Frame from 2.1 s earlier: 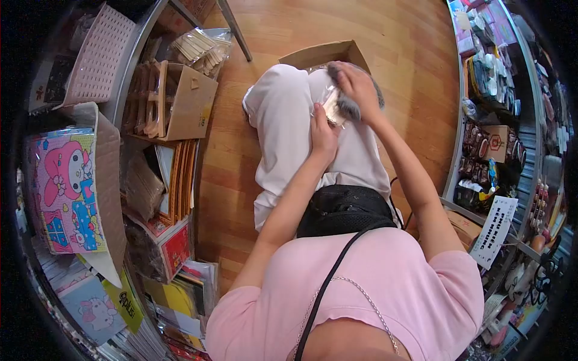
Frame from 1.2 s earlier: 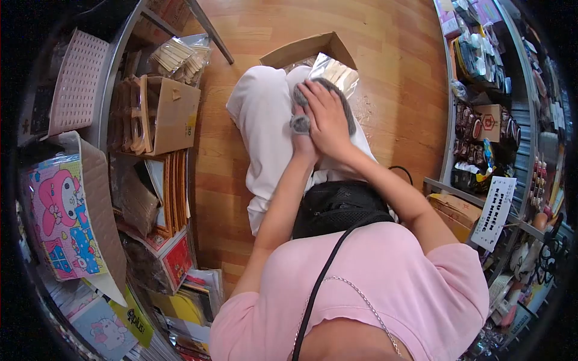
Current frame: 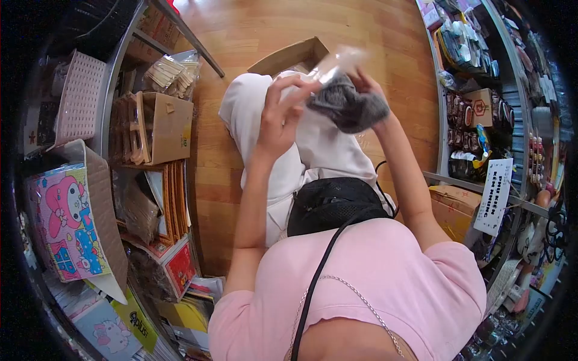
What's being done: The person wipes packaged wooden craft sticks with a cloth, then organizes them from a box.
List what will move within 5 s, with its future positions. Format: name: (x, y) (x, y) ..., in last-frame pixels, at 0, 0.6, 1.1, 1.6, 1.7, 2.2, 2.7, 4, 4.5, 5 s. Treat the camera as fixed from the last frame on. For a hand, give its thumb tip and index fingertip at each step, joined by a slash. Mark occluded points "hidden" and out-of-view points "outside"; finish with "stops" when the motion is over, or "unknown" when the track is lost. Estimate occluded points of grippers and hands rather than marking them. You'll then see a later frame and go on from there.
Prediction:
gray cloth: (348, 106) (333, 117) (284, 113) (300, 50) (310, 53) (301, 47) (301, 59) (293, 56) (254, 65) (169, 130)
clear pack of wooden craft sticks: (329, 70) (326, 63) (354, 57) (319, 81) (325, 86) (321, 83) (319, 73) (303, 85) (273, 100) (207, 146)
left hand: (293, 98)/(301, 75) (337, 124)/(303, 95) (286, 132)/(267, 110) (299, 54)/(290, 43) (310, 61)/(301, 48) (303, 54)/(297, 50) (305, 67)/(297, 57) (293, 48)/(299, 54) (255, 65)/(262, 69) (164, 135)/(174, 127)
right hand: (359, 65)/(330, 71) (365, 70)/(347, 56) (388, 69)/(374, 54) (330, 102)/(320, 88) (335, 94)/(326, 77) (321, 96)/(324, 73) (331, 80)/(316, 65) (324, 96)/(315, 77) (291, 99)/(279, 85) (206, 160)/(198, 144)

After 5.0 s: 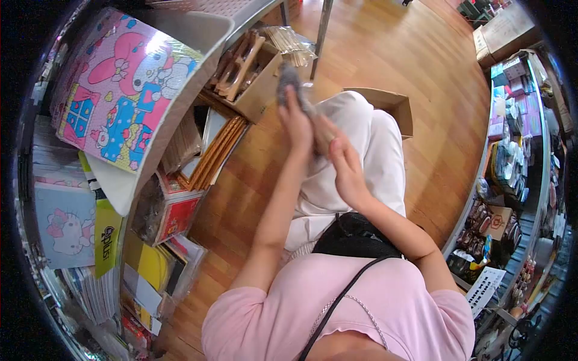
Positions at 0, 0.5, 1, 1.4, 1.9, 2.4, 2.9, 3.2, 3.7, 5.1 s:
gray cloth: (291, 88) (243, 199) (199, 168) (186, 185) (410, 121) (423, 155) (420, 158) (419, 163) (430, 162) (435, 180)
clear pack of wooden craft sticks: (316, 126) (259, 170) (180, 143) (178, 137) stops
clear pack of wooden craft sticks: hidden hidden hidden hidden (356, 118) (356, 118) (355, 121) (356, 120) (376, 98) (440, 164)
left hand: (289, 89)/(293, 90) (220, 174)/(226, 165) (180, 159)/(187, 150) (178, 172)/(179, 155) (408, 130)/(406, 108) (369, 109)/(364, 109) (355, 126)/(351, 122) (358, 131)/(353, 125) (368, 94)/(363, 93) (417, 165)/(410, 156)
right hand: (339, 137)/(324, 119) (296, 153)/(269, 148) (318, 150)/(303, 142) (396, 136)/(382, 134) (423, 119)/(404, 110) (434, 149)/(426, 145) (431, 151)/(423, 148) (431, 156)/(422, 153) (447, 157)/(432, 153) (459, 163)/(444, 150)

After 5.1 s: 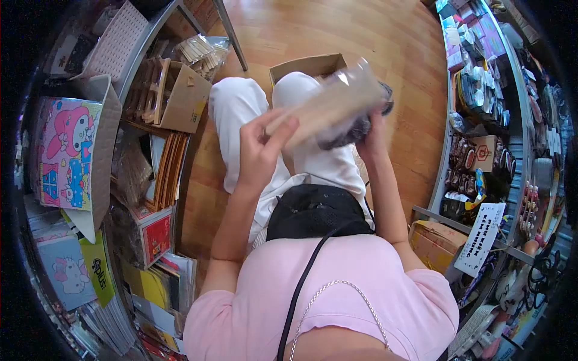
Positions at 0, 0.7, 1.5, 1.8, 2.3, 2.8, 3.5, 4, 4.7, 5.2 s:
gray cloth: (358, 125) (313, 112) (329, 87) (312, 108) (326, 97) (335, 88) (314, 110) (319, 119) (342, 93) (334, 90)
clear pack of wooden craft sticks: (327, 105) (313, 86) (297, 96) (308, 84) (305, 86) (301, 97) (310, 88) (311, 89) (303, 95) (300, 97)
left hand: (293, 118)/(296, 111) (280, 100)/(291, 98) (276, 97)/(291, 100) (271, 100)/(289, 104) (276, 99)/(290, 101) (278, 98)/(295, 104) (280, 99)/(295, 109) (280, 101)/(295, 111) (279, 101)/(293, 102) (279, 100)/(293, 96)
right hand: (378, 97)/(360, 89) (294, 110)/(290, 92) (303, 83)/(300, 74) (290, 105)/(284, 94) (299, 92)/(293, 81) (308, 81)/(306, 71) (298, 106)/(294, 94) (297, 113)/(291, 101) (319, 87)/(316, 76) (310, 86)/(305, 75)

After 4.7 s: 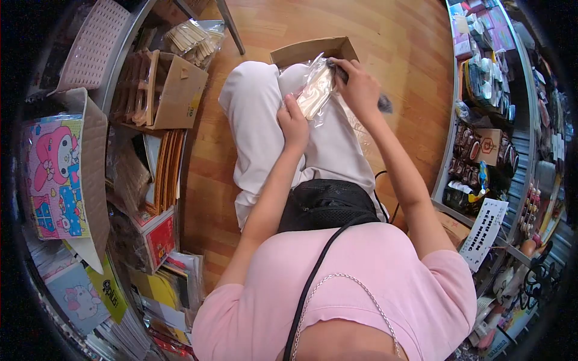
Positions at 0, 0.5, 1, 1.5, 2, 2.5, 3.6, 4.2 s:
gray cloth: (359, 88) (351, 84) (352, 86) (349, 95) (343, 102) (364, 111) (337, 104) (303, 38)
clear pack of wooden craft sticks: (316, 89) (312, 91) (312, 92) (311, 89) (315, 84) (362, 72) (347, 59) (317, 83)
left hand: (289, 95)/(303, 95) (288, 94)/(303, 89) (289, 92)/(303, 91) (285, 94)/(300, 92) (284, 93)/(300, 90) (323, 101)/(337, 81) (330, 121)/(325, 96) (312, 43)/(308, 26)
right hand: (334, 80)/(330, 68) (324, 79)/(318, 66) (323, 78)/(318, 65) (325, 88)/(317, 72) (323, 103)/(314, 87) (399, 73)/(363, 70) (383, 85)/(368, 70) (361, 112)/(331, 89)

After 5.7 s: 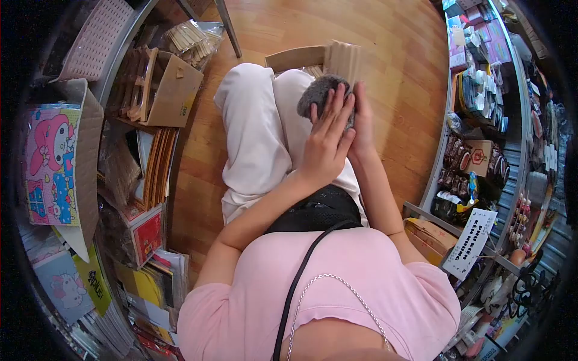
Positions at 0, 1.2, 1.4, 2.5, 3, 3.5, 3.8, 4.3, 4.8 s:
gray cloth: (323, 99) (273, 62) (295, 94) (239, 161) (241, 173) (243, 171) (246, 171) (241, 172) (232, 163)
clear pack of wooden craft sticks: (342, 72) (299, 123) (313, 80) (228, 131) (232, 131) (233, 137) (232, 132) (229, 137) (235, 140)
left hand: (349, 120)/(349, 87) (308, 72)/(306, 40) (302, 113)/(294, 82) (245, 147)/(237, 122) (243, 159)/(247, 135) (248, 161)/(249, 135) (248, 159)/(251, 137) (244, 156)/(244, 131) (250, 153)/(231, 121)
right hand: (356, 88)/(331, 81) (316, 101)/(296, 94) (328, 83)/(304, 76) (244, 120)/(228, 104) (233, 166)/(226, 141) (239, 155)/(237, 145) (237, 157)/(240, 149) (245, 161)/(253, 148) (260, 149)/(259, 144)

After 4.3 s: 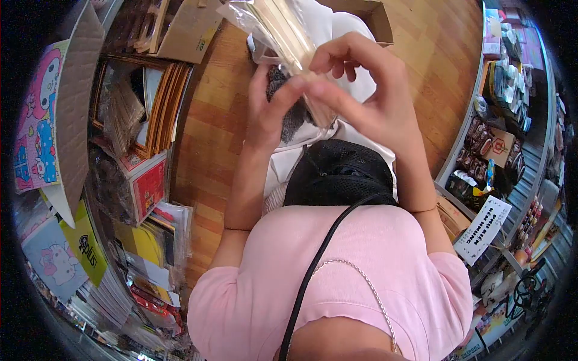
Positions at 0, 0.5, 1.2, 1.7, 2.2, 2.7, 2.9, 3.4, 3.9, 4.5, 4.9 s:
gray cloth: (287, 101) (278, 87) (286, 70) (282, 87) (217, 140) (231, 119) (255, 116) (165, 138) (176, 127) (434, 64) (441, 48)
clear pack of wooden craft sticks: (284, 50) (290, 55) (311, 76) (316, 63) (323, 53) (293, 73) (275, 60) (137, 109) (121, 119) (121, 119) hidden
left hand: (298, 79)/(295, 52) (312, 73)/(281, 37) (316, 59)/(311, 45) (306, 74)/(298, 68) (213, 126)/(212, 123) (245, 106)/(232, 85) (277, 108)/(259, 82) (136, 127)/(136, 120) (136, 133)/(140, 119) outside (320, 24)/(318, 23)
right hand: (311, 79)/(322, 65) (328, 69)/(323, 66) (323, 71)/(321, 71) (333, 57)/(330, 61) (342, 47)/(337, 52) (294, 64)/(295, 70) (273, 80)/(272, 79) (287, 64)/(277, 68) (331, 51)/(314, 53) (457, 60)/(435, 41) (449, 46)/(447, 39)

